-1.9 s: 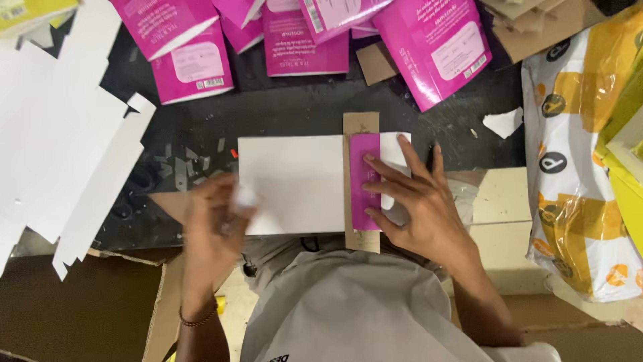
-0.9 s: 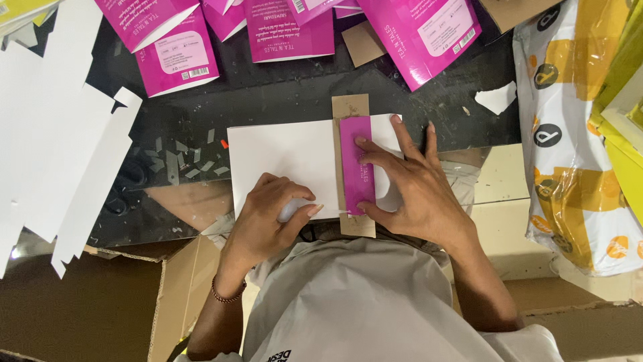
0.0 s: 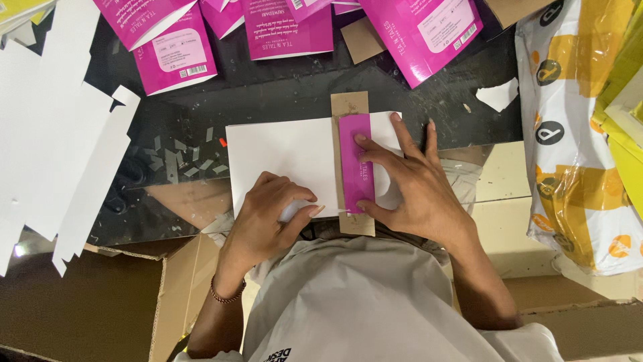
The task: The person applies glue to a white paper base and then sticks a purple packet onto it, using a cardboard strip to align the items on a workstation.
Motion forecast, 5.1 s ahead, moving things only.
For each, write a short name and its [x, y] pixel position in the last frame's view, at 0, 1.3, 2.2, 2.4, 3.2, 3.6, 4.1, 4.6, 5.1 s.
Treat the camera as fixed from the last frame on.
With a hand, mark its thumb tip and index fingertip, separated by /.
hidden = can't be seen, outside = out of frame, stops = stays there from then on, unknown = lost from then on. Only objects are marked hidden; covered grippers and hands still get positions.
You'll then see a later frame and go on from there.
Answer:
small white glue bottle: [295, 209] [298, 201] [299, 159] [298, 148] [237, 114] [179, 151] stops
purple packet with white inside: [327, 167] [328, 167] [329, 168] [329, 168] [328, 169] [316, 166] [308, 164] [299, 164] [296, 162]
left hand: [317, 207]/[311, 204] [320, 197]/[314, 193] [320, 153]/[312, 151] [318, 143]/[310, 141] [232, 129]/[233, 110] [182, 156]/[176, 145] [180, 190]/[181, 179] [193, 201]/[194, 169] [213, 191]/[208, 169]
right hand: [357, 208]/[360, 159] [356, 208]/[361, 161] [358, 208]/[362, 162] [360, 207]/[361, 162] [362, 208]/[361, 165] [355, 207]/[355, 164] [345, 209]/[347, 161] [341, 209]/[344, 162] [338, 208]/[339, 161]

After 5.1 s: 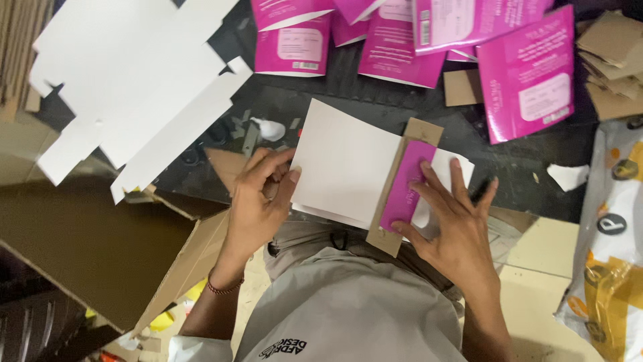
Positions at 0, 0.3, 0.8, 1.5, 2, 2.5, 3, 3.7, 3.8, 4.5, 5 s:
purple packet with white inside: [374, 173] [388, 178] [393, 183] stops
left hand: [295, 173]/[296, 153] [343, 191]/[343, 142] [400, 201]/[407, 172] [392, 196]/[414, 162] [394, 193]/[412, 160] [392, 193]/[412, 161] [397, 196]/[414, 161] [395, 206]/[406, 168] [393, 212]/[404, 173] [385, 229]/[385, 228] [401, 187]/[409, 188]
right hand: [393, 227]/[409, 185] [406, 219]/[411, 186] [407, 219]/[419, 181] [407, 216]/[420, 186] [408, 216]/[422, 186] [408, 217]/[420, 185] [409, 217]/[420, 187] [409, 217]/[421, 187] [411, 218]/[421, 187] [410, 216]/[420, 184] [410, 217]/[423, 181]

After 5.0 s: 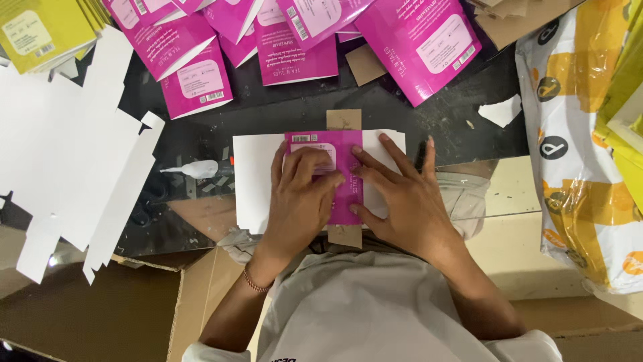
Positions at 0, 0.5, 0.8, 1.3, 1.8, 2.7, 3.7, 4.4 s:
brown cardboard strip: [345, 179] [345, 179] [345, 179] [344, 172] [339, 215] [363, 205] [372, 196] [378, 193]
purple packet with white inside: [325, 178] [323, 180] [322, 182] [320, 175] [279, 143] hidden hidden hidden
left hand: [332, 181]/[340, 180] [328, 144]/[334, 142] [292, 170]/[276, 158] [305, 188]/[291, 174] [268, 164]/[264, 151] outside unknown
right hand: [355, 206]/[354, 168] [351, 206]/[352, 175] [353, 209]/[349, 176] [369, 202]/[370, 194] [353, 253]/[369, 270] [394, 266]/[419, 283] [398, 255]/[420, 273] [403, 251]/[425, 269]

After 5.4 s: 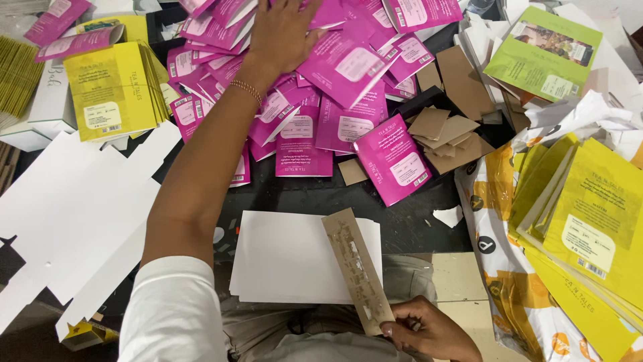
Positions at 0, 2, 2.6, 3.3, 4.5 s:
brown cardboard strip: [359, 271] [360, 258] [257, 255] [265, 265] [316, 260]
purple tea packet: [344, 66] [356, 82] hidden hidden hidden
left hand: [331, 32]/outside [317, 76]/[342, 82] [261, 266]/[271, 262] [262, 274]/[260, 283] [312, 257]/[311, 270]
right hand: [379, 326]/[400, 344] [368, 318]/[380, 342] [332, 309]/[335, 297] [365, 292]/[388, 259] [386, 273]/[375, 237]

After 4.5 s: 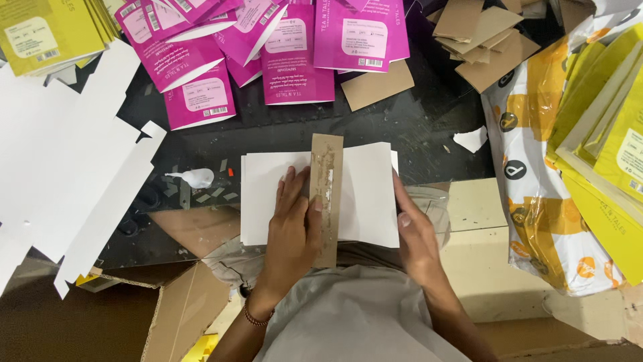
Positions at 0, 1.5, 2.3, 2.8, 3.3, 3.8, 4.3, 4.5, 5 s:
small white glue bottle: [197, 178] [197, 178] [197, 178] [195, 178] [261, 202] [292, 221] [298, 220] stops
brown cardboard strip: [323, 200] [349, 196] stops
left hand: [320, 200]/[319, 213] [339, 217]/[348, 181] [309, 223]/[319, 199] [210, 186]/[180, 175] [259, 213]/[258, 194] [303, 217]/[303, 212] [312, 220]/[309, 212] stops
right hand: [408, 213]/[392, 172] [358, 211]/[349, 174] [362, 212]/[349, 174] [357, 220]/[351, 194] [358, 229]/[359, 197] [359, 224]/[362, 199] stops

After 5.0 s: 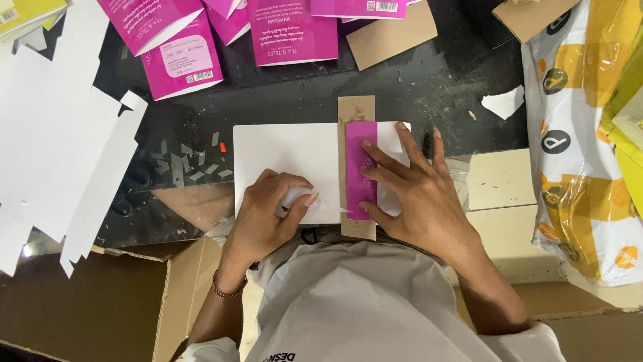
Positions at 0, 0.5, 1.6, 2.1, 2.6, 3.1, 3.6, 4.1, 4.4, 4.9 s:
small white glue bottle: [296, 198] [297, 184] [301, 138] [231, 119] [169, 167] stops
purple packet with white inside: [332, 173] [332, 173] [333, 172] [330, 174] [306, 172] [296, 171] [303, 169] [315, 173] stops
left hand: [312, 199]/[308, 189] [312, 181]/[308, 173] [310, 131]/[304, 129] [228, 135]/[225, 108] [174, 171]/[169, 158] [216, 194]/[201, 181] [232, 194]/[218, 162] [326, 200]/[296, 146] [322, 196]/[318, 149] [322, 193]/[328, 153]
right hand: [365, 203]/[366, 177] [364, 204]/[366, 175] [365, 205]/[366, 175] [361, 206]/[361, 175] [341, 211]/[341, 176] [336, 210]/[335, 175] [343, 202]/[338, 175] [349, 202]/[340, 171] [346, 201]/[341, 150] [347, 192]/[345, 165]

